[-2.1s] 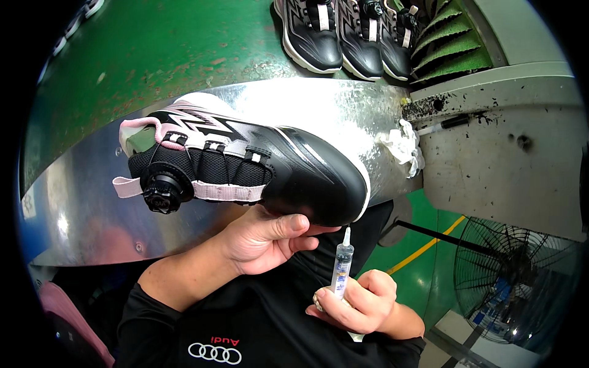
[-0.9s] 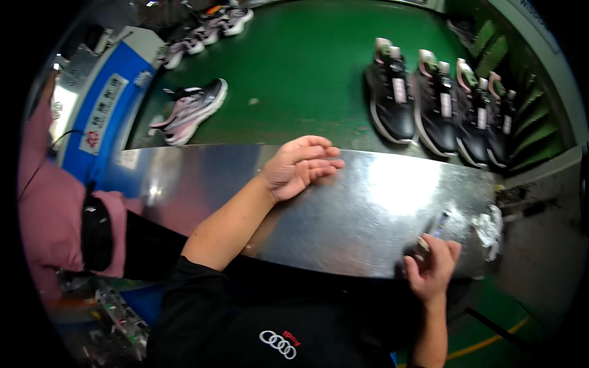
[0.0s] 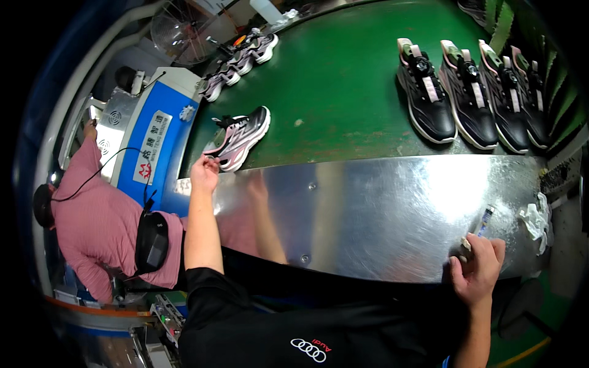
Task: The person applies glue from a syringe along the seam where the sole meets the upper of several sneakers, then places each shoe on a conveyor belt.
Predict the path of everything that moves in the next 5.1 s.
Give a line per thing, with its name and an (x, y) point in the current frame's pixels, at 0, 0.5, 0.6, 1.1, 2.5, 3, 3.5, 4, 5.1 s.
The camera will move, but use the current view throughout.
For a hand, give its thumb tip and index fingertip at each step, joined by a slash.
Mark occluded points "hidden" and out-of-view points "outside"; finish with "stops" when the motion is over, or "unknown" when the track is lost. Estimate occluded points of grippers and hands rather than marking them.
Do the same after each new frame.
glue syringe: (480, 226) (479, 225) (480, 225) (492, 247) (406, 273) (393, 267) (415, 269) (426, 262) (419, 305)
black and pink sneaker: (238, 138) (308, 187) (339, 198) (343, 202) (386, 258) (386, 260) (382, 254) (368, 235) (364, 218)
left hand: (202, 154)/(205, 159) (248, 211)/(256, 226) (305, 250)/(306, 257) (303, 147)/(305, 155) (345, 260)/(357, 195) (347, 262)/(355, 194) (343, 251)/(352, 181) (332, 219)/(347, 160) (316, 159)/(351, 149)
right hand: (457, 259)/(470, 237) (455, 258)/(468, 238) (456, 259)/(470, 239) (472, 271)/(487, 247) (475, 363)/(426, 301) (455, 366)/(417, 304) (464, 359)/(425, 306) (460, 337)/(435, 293) (434, 360)/(423, 332)

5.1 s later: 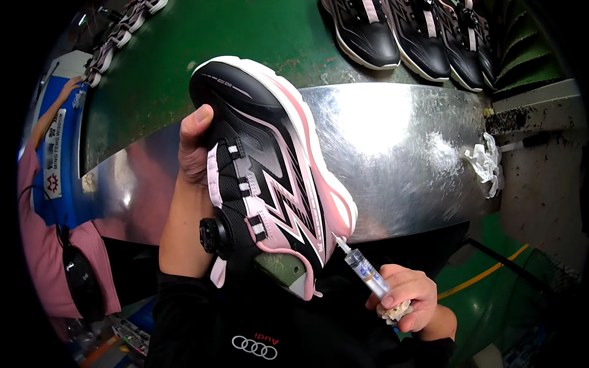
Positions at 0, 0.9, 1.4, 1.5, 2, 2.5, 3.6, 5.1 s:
glue syringe: (368, 273) (355, 243) (349, 252) (350, 254) (356, 296) (411, 337) (413, 310) (450, 216)
black and pink sneaker: (271, 175) (249, 190) (269, 214) (275, 217) (297, 222) (337, 235) (377, 218) (264, 226)
left hand: (192, 106)/(242, 83) (169, 176)/(180, 158) (202, 261)/(215, 230) (215, 278)/(226, 234) (262, 301)/(292, 250) (336, 291)/(366, 265) (388, 260)/(410, 242) (214, 278)/(235, 236)
right hand: (403, 335)/(381, 305) (364, 300)/(360, 271) (354, 309)/(351, 282) (354, 314)/(352, 285) (362, 353)/(358, 323) outside (385, 329)/(389, 329) (416, 258)/(435, 235)

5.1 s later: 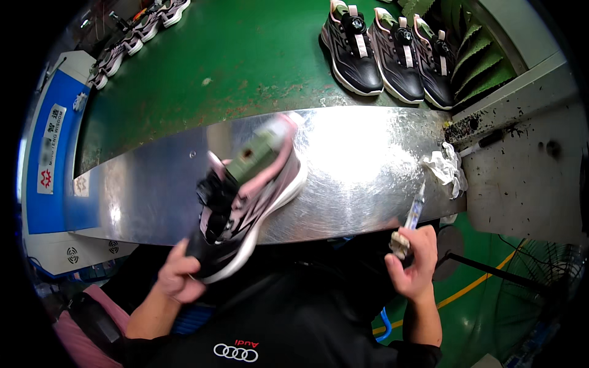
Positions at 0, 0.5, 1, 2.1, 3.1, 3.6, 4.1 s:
glue syringe: (413, 215) (426, 212) (413, 268) (442, 178) (384, 176) (389, 181) (385, 177)
black and pink sneaker: (247, 202) (295, 213) (330, 238) (271, 188) (328, 53) stops
black and pink sneaker: hidden hidden hidden (119, 106) (119, 106) (133, 102) (133, 105)
left hand: (199, 265)/(220, 232) (263, 215)/(253, 145) (307, 235)/(309, 171) (212, 175)/(207, 128) (273, 118)/(285, 123) (102, 135)/(114, 136) (106, 116)/(109, 127)
right hand: (386, 256)/(400, 232) (386, 258)/(405, 232) (338, 329)/(366, 316) (404, 243)/(429, 195) (357, 209)/(367, 188) stops

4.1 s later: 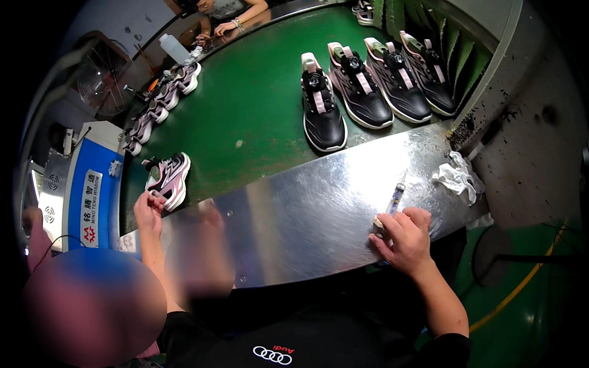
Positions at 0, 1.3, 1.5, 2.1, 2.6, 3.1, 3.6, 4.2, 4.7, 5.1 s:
glue syringe: (393, 203) (400, 228) (383, 238) (290, 255) (290, 253) (306, 249) (325, 240) (338, 261) (346, 281) (352, 281)
black and pink sneaker: (168, 180) (258, 214) (205, 225) (167, 241) (169, 247) (161, 234) (180, 207) (223, 205) (253, 213) (273, 216)
left hand: (145, 190)/(150, 199) (242, 168)/(247, 153) (232, 201)/(249, 165) (258, 254)/(249, 198) (260, 263)/(250, 207) (253, 250)/(245, 194) (235, 219)/(245, 174) (225, 193)/(251, 165) (224, 181)/(250, 167) (225, 178)/(247, 167)
right hand: (377, 237)/(380, 218) (399, 280)/(401, 243) (409, 320)/(393, 254) (360, 318)/(312, 268) (351, 309)/(308, 269) (371, 312)/(324, 270) (368, 293)/(341, 260) (372, 305)/(349, 280) (379, 324)/(362, 304) (376, 325)/(361, 301)

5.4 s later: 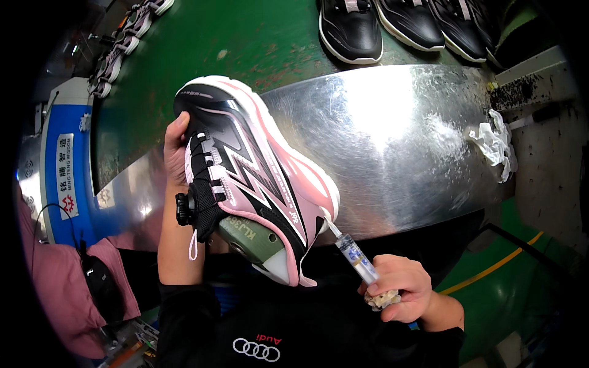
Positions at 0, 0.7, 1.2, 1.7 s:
glue syringe: (357, 259) (335, 241) (338, 251) (344, 294)
black and pink sneaker: (253, 179) (239, 198) (265, 216) (274, 216)
left hand: (181, 112)/(211, 99) (166, 202)/(177, 188) (214, 273)/(231, 235) (260, 301)/(288, 252)
right hand: (377, 322)/(366, 291) (344, 304)/(341, 274) (342, 313)/(342, 284) (355, 355)/(348, 328)

